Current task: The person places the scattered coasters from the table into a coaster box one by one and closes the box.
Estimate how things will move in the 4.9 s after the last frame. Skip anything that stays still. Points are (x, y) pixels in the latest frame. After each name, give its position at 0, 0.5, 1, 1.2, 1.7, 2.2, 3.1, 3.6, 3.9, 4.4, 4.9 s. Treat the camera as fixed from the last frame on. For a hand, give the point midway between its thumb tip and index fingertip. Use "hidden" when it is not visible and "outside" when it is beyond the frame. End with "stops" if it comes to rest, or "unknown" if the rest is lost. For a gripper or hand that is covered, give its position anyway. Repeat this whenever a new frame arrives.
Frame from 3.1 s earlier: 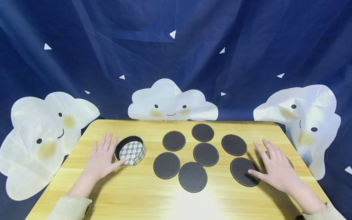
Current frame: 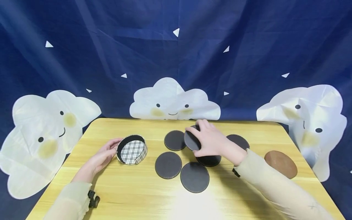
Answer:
black round coaster: (195, 139) (164, 133) (134, 141) (129, 143) (128, 146) (127, 150) (129, 152) (132, 151) stops
right hand: (191, 141) (159, 137) (128, 146) (124, 148) (122, 150) (122, 154) (122, 151) (136, 142) (148, 138) (165, 135) (189, 129)

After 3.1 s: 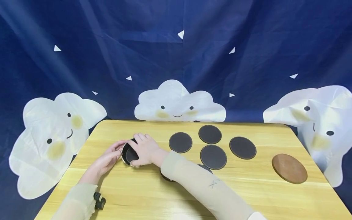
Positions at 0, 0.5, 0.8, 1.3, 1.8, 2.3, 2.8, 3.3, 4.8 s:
black round coaster: (243, 148) (243, 148) (243, 148) (243, 148) (243, 148) (243, 148) (243, 148) (240, 148) (226, 141)
right hand: (127, 153) (141, 143) (152, 140) (170, 137) (194, 131) (214, 132) (225, 138) (231, 144) (219, 138)

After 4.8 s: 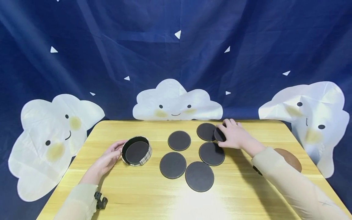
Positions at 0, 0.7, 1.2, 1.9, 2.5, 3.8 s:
black round coaster: (224, 135) (194, 131) (169, 134) (146, 139) (133, 148) (134, 151)
right hand: (217, 135) (187, 133) (162, 136) (139, 141) (125, 152) (126, 152)

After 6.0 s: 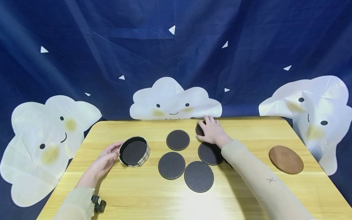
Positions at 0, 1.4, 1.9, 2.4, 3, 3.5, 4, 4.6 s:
black round coaster: (206, 130) (206, 130) (200, 130) (189, 132) (169, 134) (152, 140) (140, 144) (132, 146)
right hand: (196, 129) (196, 132) (191, 131) (179, 133) (159, 135) (142, 143) (131, 148) (123, 150)

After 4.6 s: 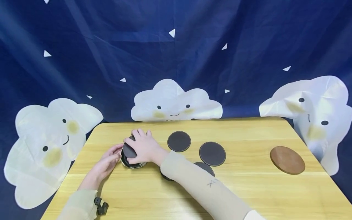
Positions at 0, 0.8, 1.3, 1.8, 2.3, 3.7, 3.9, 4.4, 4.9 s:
right hand: (124, 151) (123, 156) (126, 157) (126, 155) (138, 143) (166, 142) stops

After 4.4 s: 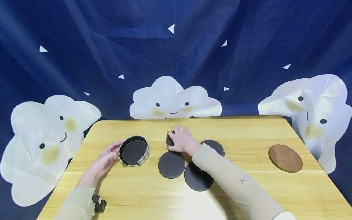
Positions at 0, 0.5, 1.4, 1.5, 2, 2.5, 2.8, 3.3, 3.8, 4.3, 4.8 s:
black round coaster: (177, 140) (176, 139) (164, 135) (161, 135) (146, 139) (133, 147) (131, 150) (131, 149) (131, 151) stops
right hand: (165, 140) (166, 140) (155, 136) (152, 136) (136, 142) (123, 152) (121, 154) (122, 153) (124, 157) (126, 153) (137, 149)

